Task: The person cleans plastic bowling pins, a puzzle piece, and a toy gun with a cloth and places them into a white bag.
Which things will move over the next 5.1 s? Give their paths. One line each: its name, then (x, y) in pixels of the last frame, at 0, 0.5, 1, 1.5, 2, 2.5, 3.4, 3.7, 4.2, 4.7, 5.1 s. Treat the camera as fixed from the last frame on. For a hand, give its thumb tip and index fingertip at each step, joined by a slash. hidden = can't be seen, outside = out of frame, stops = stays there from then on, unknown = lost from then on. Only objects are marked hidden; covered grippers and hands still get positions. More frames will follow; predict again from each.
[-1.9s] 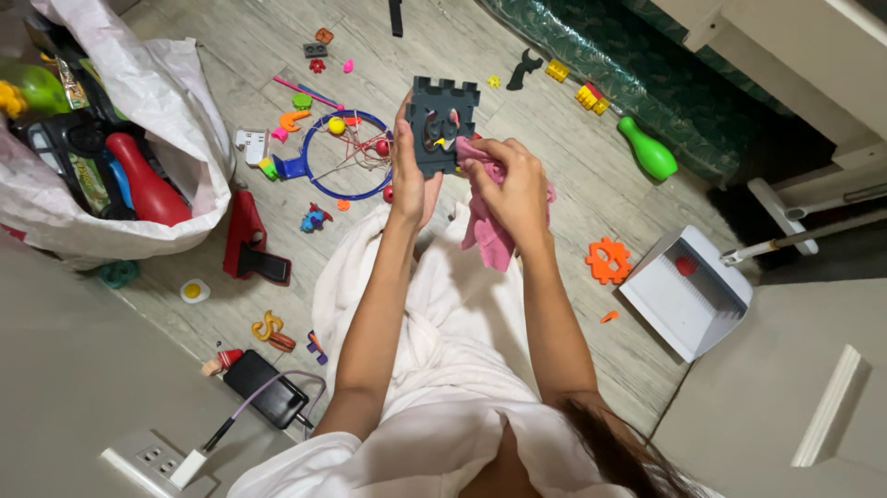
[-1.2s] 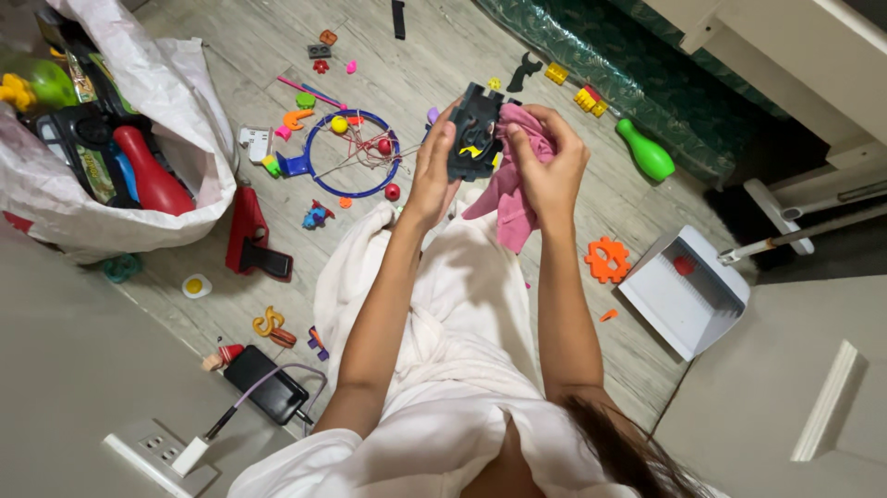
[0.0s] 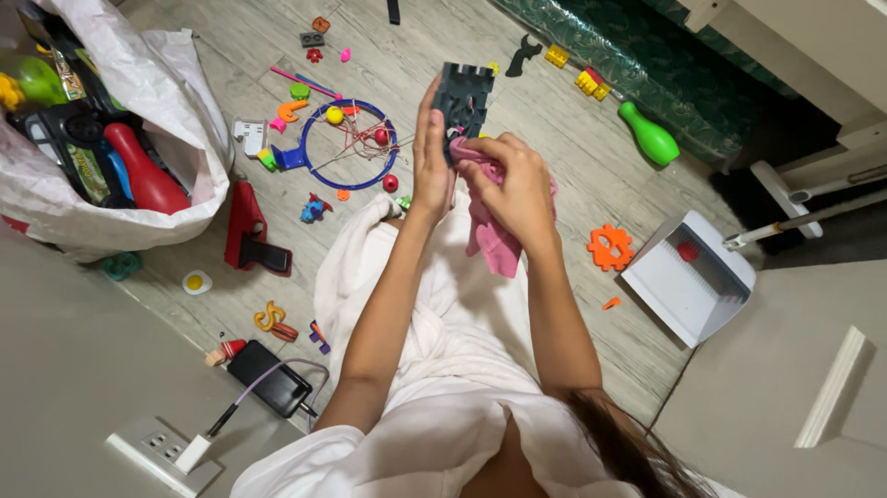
dark gray number 3 puzzle piece: (463, 111) (472, 110) (467, 124) (473, 127) (466, 128) (454, 115) (469, 132) (458, 123) (467, 116) (479, 106) (471, 142)
pink cloth: (491, 210) (487, 207) (496, 173) (519, 170) (494, 177) (471, 209) (514, 185) (501, 208) (474, 213) (489, 192) (507, 178)
left hand: (434, 114)/(441, 77) (443, 117)/(454, 85) (449, 125)/(467, 95) (439, 122)/(459, 92) (451, 126)/(468, 97) (414, 116)/(430, 85) (431, 125)/(452, 96) (417, 119)/(436, 89) (433, 122)/(449, 90) (445, 126)/(461, 99) (450, 138)/(465, 107)
right hand: (465, 167)/(465, 146) (462, 164)/(461, 143) (492, 115)/(491, 107) (520, 113)/(526, 109) (479, 118)/(487, 106) (451, 164)/(456, 148) (510, 132)/(517, 121) (486, 162)/(491, 149) (452, 169)/(459, 150) (472, 136)/(477, 126) (500, 116)/(505, 110)

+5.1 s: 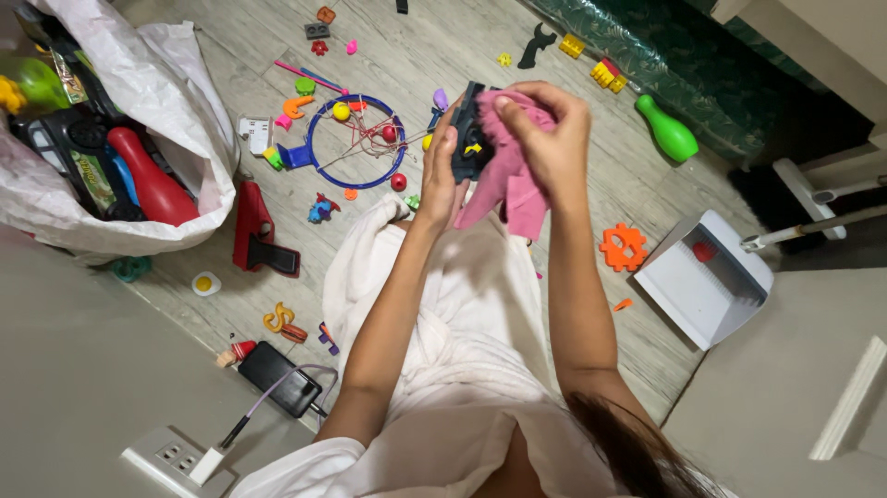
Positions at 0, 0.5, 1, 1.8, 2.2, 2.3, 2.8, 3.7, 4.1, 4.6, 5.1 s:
dark gray number 3 puzzle piece: (471, 131) (479, 131) (471, 127) (480, 126) (464, 113) (467, 109) (476, 124) (491, 130) (472, 137) (470, 164) (465, 149)
pink cloth: (509, 169) (533, 166) (507, 171) (515, 171) (499, 185) (496, 188) (508, 166) (517, 143) (523, 153) (511, 181) (514, 168)
left hand: (449, 128)/(464, 94) (449, 129)/(467, 96) (444, 125)/(460, 93) (453, 123)/(468, 91) (433, 115)/(449, 82) (432, 112)/(447, 78) (458, 122)/(470, 89) (484, 142)/(498, 115) (481, 146)/(471, 128) (479, 167)/(481, 147) (487, 153)/(466, 130)
right hand: (501, 104)/(506, 97) (524, 111)/(529, 103) (499, 111)/(503, 100) (512, 106)/(517, 95) (491, 129)/(495, 114) (487, 132)/(491, 117) (506, 110)/(513, 93) (527, 90)/(540, 70) (520, 104)/(533, 82) (492, 145)/(508, 105) (492, 151)/(520, 102)

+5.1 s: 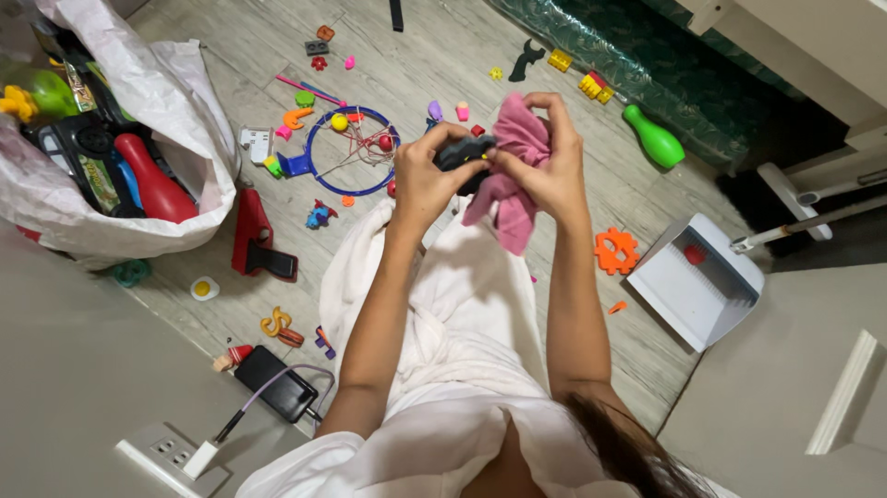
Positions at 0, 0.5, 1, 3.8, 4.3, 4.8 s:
dark gray number 3 puzzle piece: (466, 155) (473, 133) (471, 149) hidden (118, 165) (118, 165)
pink cloth: (513, 174) (498, 183) (517, 161) (427, 271) (426, 262) (426, 251)
left hand: (487, 159)/(467, 137) (469, 140)/(462, 122) (464, 156)/(458, 134) unknown
right hand: (491, 157)/(519, 111) (513, 136)/(540, 113) (519, 121)/(539, 99) (418, 234)/(421, 226) (424, 225)/(427, 216) (420, 215)/(424, 207)

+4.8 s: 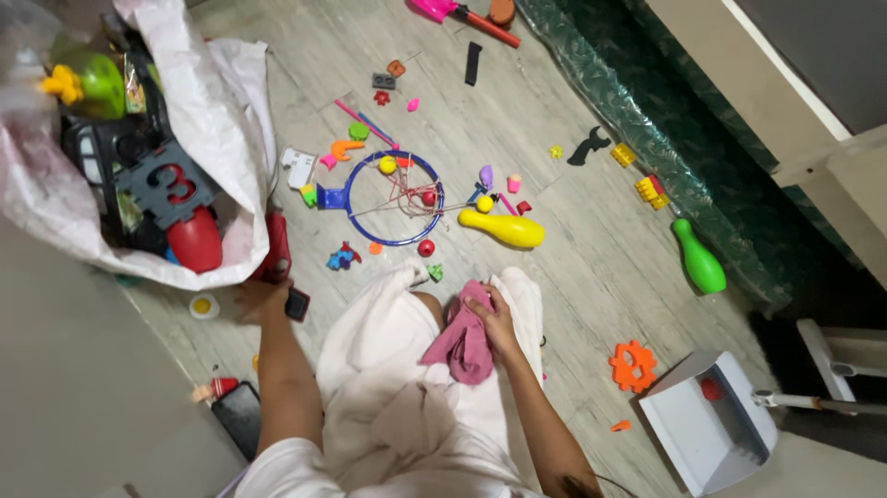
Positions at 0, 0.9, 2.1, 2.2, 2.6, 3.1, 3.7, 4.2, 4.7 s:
pink cloth: (466, 336) (467, 345) (529, 346) (526, 343) (620, 281) (522, 345) (543, 337) (601, 347) (595, 359)
red and black toy gun: (279, 260) (352, 236) (535, 233) (535, 229) (554, 270) (519, 222) (542, 243) (587, 289) (580, 300)
left hand: (297, 276)/(230, 276) (351, 261)/(335, 254) (485, 271)/(508, 231) (475, 263)/(505, 232) (502, 294)/(532, 262) (483, 266)/(498, 237) (493, 285)/(499, 250) (553, 354)/(597, 336) (504, 298)/(508, 249)
right hand: (469, 299)/(474, 288) (481, 307)/(485, 297) (501, 333)/(522, 301) (502, 333)/(517, 302) (639, 257)/(667, 231) (504, 336)/(516, 302) (554, 313)/(572, 289) (643, 299)/(633, 276) (640, 308)/(632, 288)

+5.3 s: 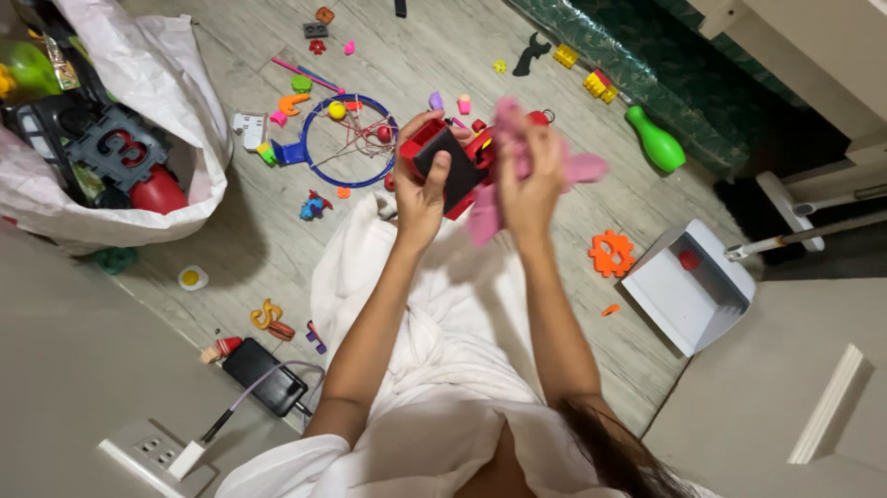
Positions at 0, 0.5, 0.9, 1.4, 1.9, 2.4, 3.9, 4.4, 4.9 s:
pink cloth: (516, 169) (453, 214) (456, 177) (465, 191) (505, 172) (454, 195) (535, 187) (530, 194) (528, 183)
red and black toy gun: (474, 158) (475, 142) (476, 151) (453, 152) (465, 162) (440, 139) (496, 143) (501, 147) (504, 137)
left hand: (445, 149)/(435, 114) (400, 145)/(416, 105) (429, 141)/(451, 126) (363, 148)/(398, 103) (376, 156)/(417, 114) (322, 149)/(363, 110) (423, 149)/(421, 141) (461, 166)/(393, 119) (500, 206)/(479, 140)
right hand: (508, 141)/(516, 116) (436, 193)/(442, 166) (444, 151)/(451, 121) (464, 162)/(469, 137) (507, 142)/(516, 119) (450, 165)/(457, 142) (557, 134)/(541, 124) (539, 145)/(533, 137) (526, 139)/(530, 126)

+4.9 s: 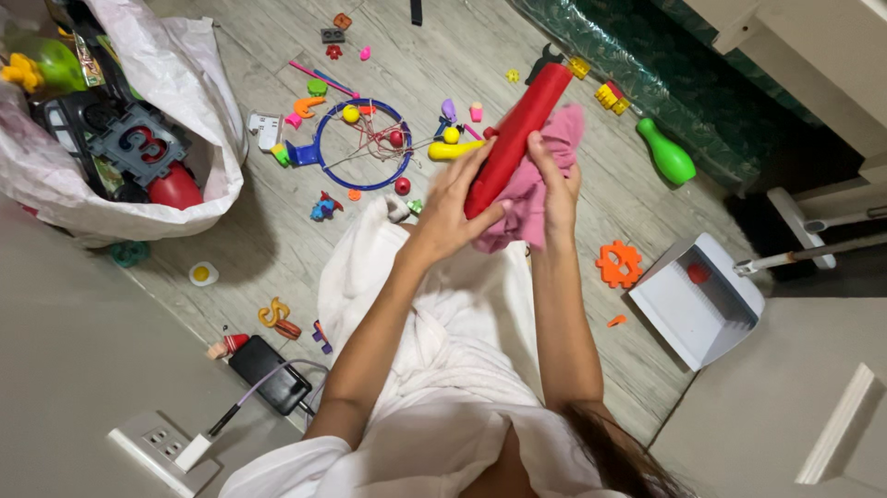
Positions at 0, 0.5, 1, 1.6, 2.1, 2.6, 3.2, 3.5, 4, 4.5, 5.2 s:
pink cloth: (536, 187) (550, 130) (465, 211) (496, 196) (474, 171) (520, 141) (456, 209) (491, 198) (514, 201) (515, 226) (512, 224)
red and black toy gun: (513, 141) (498, 154) (417, 117) (416, 120) (458, 120) (485, 154) (420, 116) (405, 120) (453, 126) (537, 158) (499, 164)
left hand: (508, 209)/(488, 143) (476, 190)/(487, 168) (408, 147)/(428, 134) (402, 157)/(422, 134) (454, 175)/(461, 147) (471, 192)/(485, 173) (402, 154)/(432, 144) (383, 149)/(423, 129) (421, 160)/(442, 136) (516, 211)/(511, 145) (431, 156)/(442, 131)
right hand: (535, 143)/(538, 131) (559, 101)/(580, 91) (440, 202)/(453, 177) (495, 161)/(510, 148) (475, 138)/(491, 119) (530, 97)/(549, 84) (435, 191)/(447, 171) (487, 168)/(501, 154) (523, 161)/(534, 151) (553, 159)/(544, 135) (541, 168)/(544, 141)

